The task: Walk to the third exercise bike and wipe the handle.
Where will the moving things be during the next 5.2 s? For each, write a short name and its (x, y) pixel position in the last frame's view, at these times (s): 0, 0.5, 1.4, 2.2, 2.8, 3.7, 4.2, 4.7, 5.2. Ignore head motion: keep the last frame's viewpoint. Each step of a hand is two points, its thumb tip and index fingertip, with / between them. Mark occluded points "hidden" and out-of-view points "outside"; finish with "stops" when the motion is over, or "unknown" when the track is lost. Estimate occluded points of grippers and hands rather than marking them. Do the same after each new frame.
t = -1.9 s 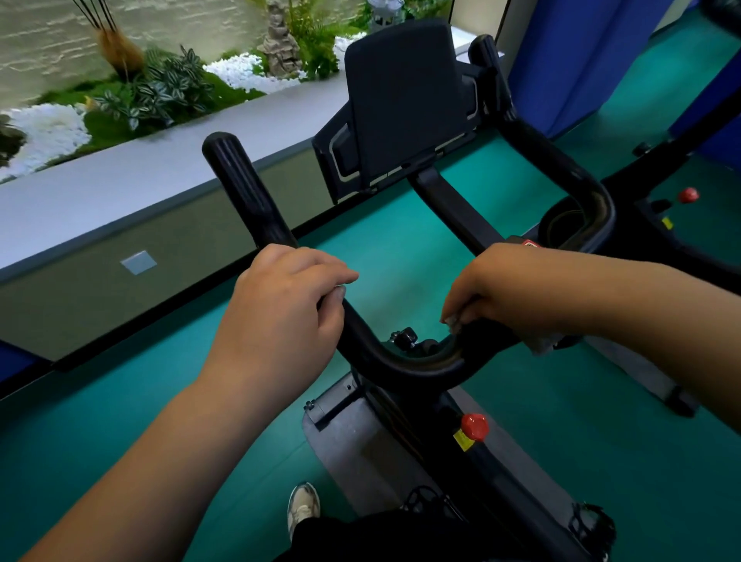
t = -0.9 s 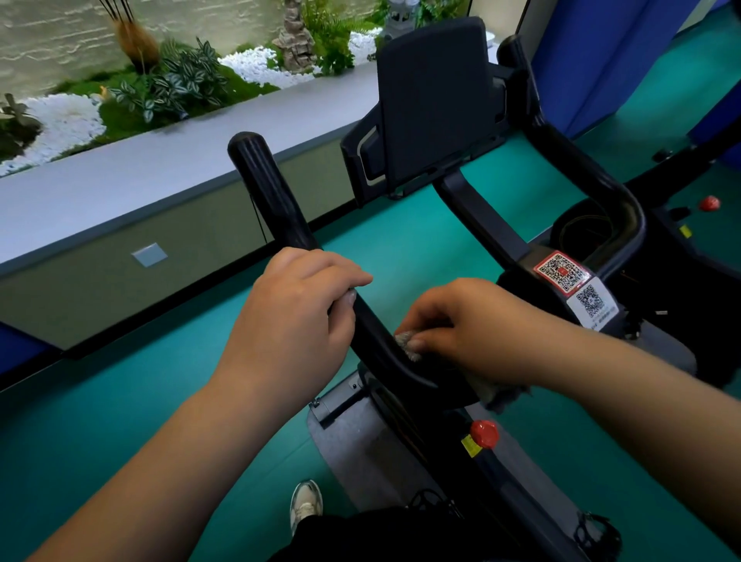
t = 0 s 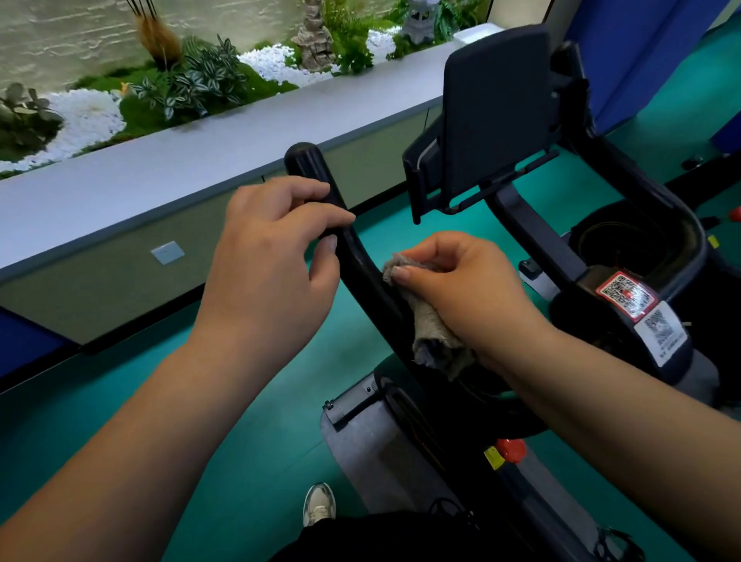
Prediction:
gray cleaning cloth: (426, 324) (386, 291) (332, 196) (349, 222) (335, 268) (313, 252) (327, 264) (332, 275) (361, 321)
left hand: (323, 236)/(341, 217) (306, 197)/(326, 174) (290, 165)/(293, 136) (290, 169)/(295, 138) (316, 229)/(323, 253) (307, 226)/(284, 188) (312, 237)/(290, 201) (314, 246)/(288, 207) (343, 298)/(314, 264)
right hand: (386, 276)/(399, 272) (364, 238)/(363, 222) (336, 142)/(318, 135) (346, 170)/(326, 164) (325, 232)/(338, 215) (348, 233)/(326, 167) (350, 241)/(331, 170) (354, 245)/(334, 170) (369, 276)/(338, 211)

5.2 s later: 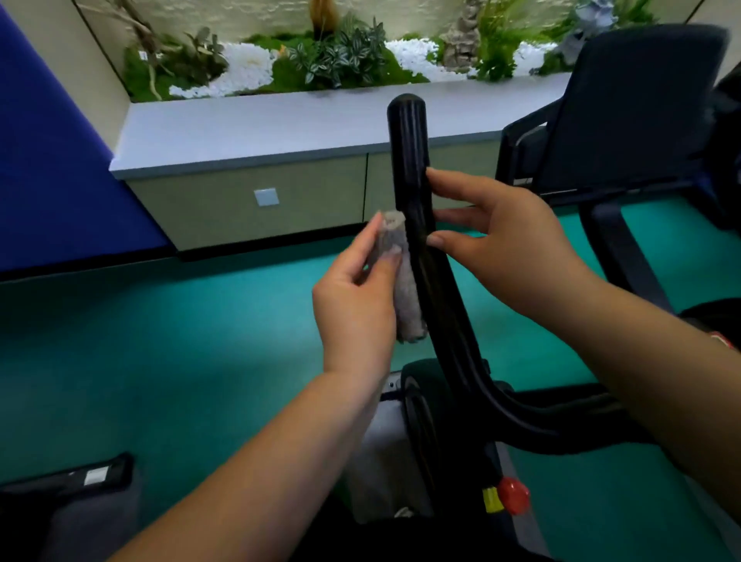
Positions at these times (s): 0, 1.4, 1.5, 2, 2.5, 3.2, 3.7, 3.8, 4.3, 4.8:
gray cleaning cloth: (403, 280) (419, 351) (405, 311) (430, 349) (472, 420) (536, 482) (570, 481) (593, 477) (605, 479) (631, 478)
left hand: (394, 254)/(379, 211) (411, 322)/(414, 300) (405, 286)/(412, 273) (439, 311)/(455, 297) (461, 374)/(470, 350) (517, 450)/(526, 404) (546, 443)/(563, 423) (565, 441)/(582, 423) (579, 438)/(594, 426) (611, 445)/(625, 423)
right hand: (426, 240)/(419, 168) (489, 361)/(473, 328) (504, 366)/(491, 333) (527, 376)/(514, 348) (571, 393)/(557, 370) (608, 428)/(580, 405) (637, 432)/(606, 404) (641, 436)/(606, 407) (636, 430)/(608, 402) (646, 428)/(618, 394)

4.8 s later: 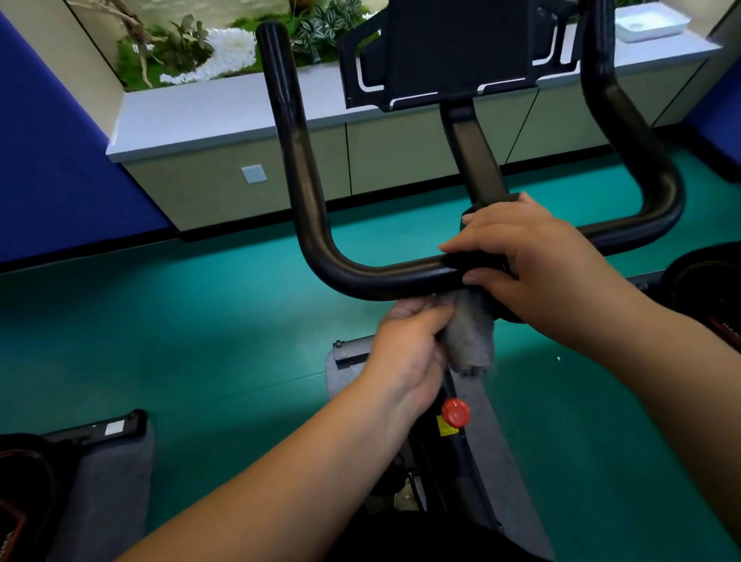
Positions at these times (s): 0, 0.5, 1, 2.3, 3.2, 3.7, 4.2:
gray cleaning cloth: (469, 331) (358, 335) (316, 288) (264, 298) outside outside outside
left hand: (456, 308)/(465, 287) (338, 307)/(342, 279) (297, 265)/(288, 236) (266, 286)/(266, 225) outside outside outside
right hand: (467, 281)/(443, 254) (394, 280)/(382, 246) (382, 274)/(359, 249) (367, 241)/(340, 217) outside outside outside

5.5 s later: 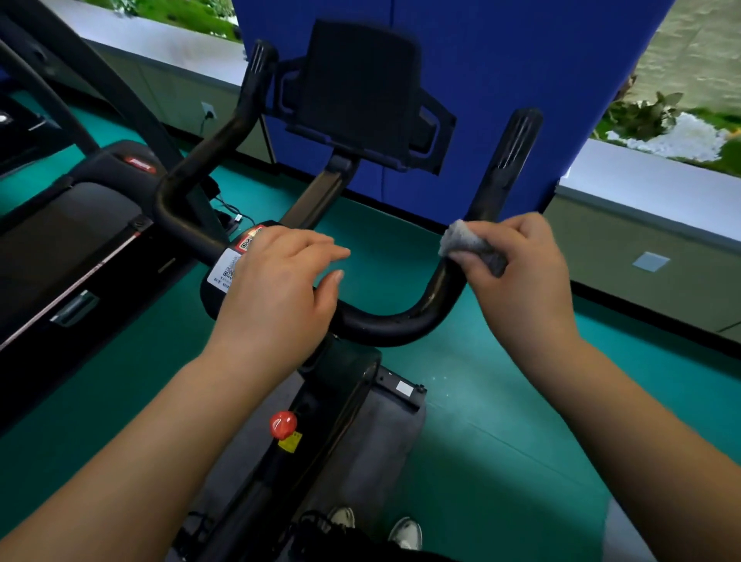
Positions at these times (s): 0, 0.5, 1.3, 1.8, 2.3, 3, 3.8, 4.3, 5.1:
gray cleaning cloth: (468, 243) (442, 293) (412, 321) (324, 303) (270, 286) (371, 312) (485, 226) (497, 189) (510, 149)
left hand: (334, 272)/(340, 251) (299, 261)/(310, 241) (287, 262)/(301, 242) (260, 265)/(275, 240) (243, 272)/(257, 241) (265, 268)/(283, 246) (436, 290)/(437, 260) (470, 262)/(458, 236) (488, 233)/(461, 214)
right hand: (453, 251)/(456, 225) (425, 298)/(428, 284) (393, 320)/(403, 307) (337, 314)/(333, 286) (286, 302)/(281, 272) (365, 316)/(368, 297) (475, 231)/(477, 206) (485, 200)/(488, 174) (502, 152)/(503, 135)

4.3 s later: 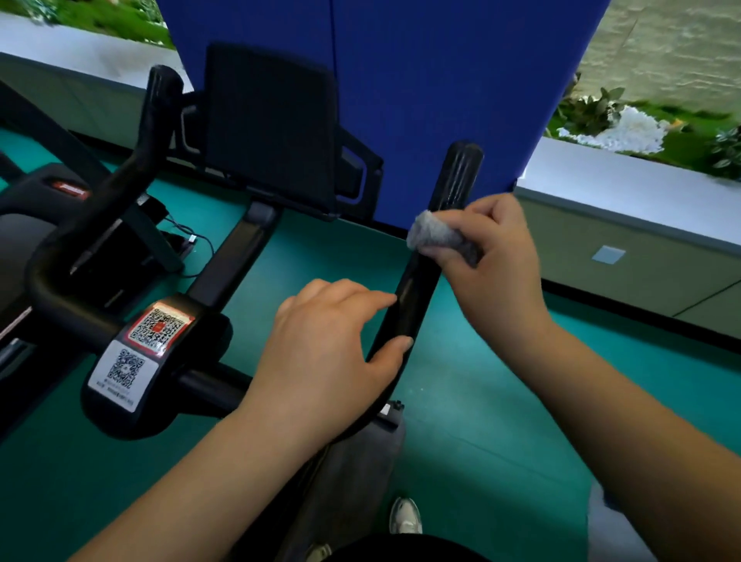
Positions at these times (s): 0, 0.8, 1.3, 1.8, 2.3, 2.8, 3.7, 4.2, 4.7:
gray cleaning cloth: (438, 234) (447, 190) (454, 162) (449, 187) (496, 167) (465, 243) (457, 247) (458, 227) (448, 246)
left hand: (409, 334)/(396, 295) (428, 295)/(400, 266) (442, 264)/(417, 236) (442, 265)/(421, 232) (445, 258)/(437, 195) (448, 246)/(440, 185) (452, 242)/(442, 182) (433, 267)/(430, 217) (413, 302)/(410, 271)
right hand: (426, 247)/(426, 219) (439, 194)/(439, 174) (451, 167)/(448, 140) (453, 194)/(447, 164) (479, 138)/(480, 145) (470, 209)/(454, 202) (477, 178)/(428, 188) (487, 162)/(428, 172) (487, 177)/(419, 191)

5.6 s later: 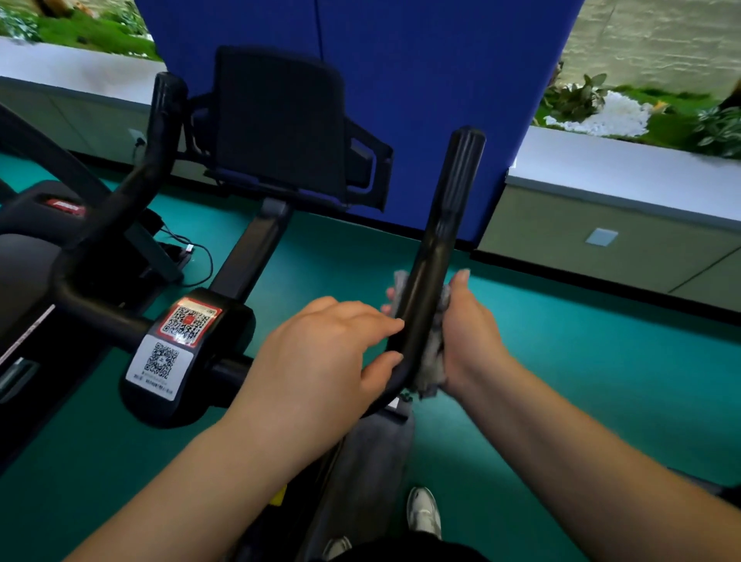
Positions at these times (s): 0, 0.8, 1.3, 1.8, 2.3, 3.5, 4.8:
gray cleaning cloth: (428, 338) (377, 415) (366, 417) (380, 416) (374, 418) (236, 464) hidden
left hand: (398, 356)/(400, 324) (336, 415)/(345, 388) (302, 407)/(308, 384) (284, 392)/(298, 374) (260, 372)/(275, 359) (221, 339)/(239, 331) (188, 318)/(210, 311)
right hand: (458, 272)/(397, 290) (436, 347)/(374, 348) (402, 358)/(359, 355) (438, 355)/(384, 344) (445, 354)/(391, 343) (260, 402)/(259, 400) (248, 339)/(275, 347)

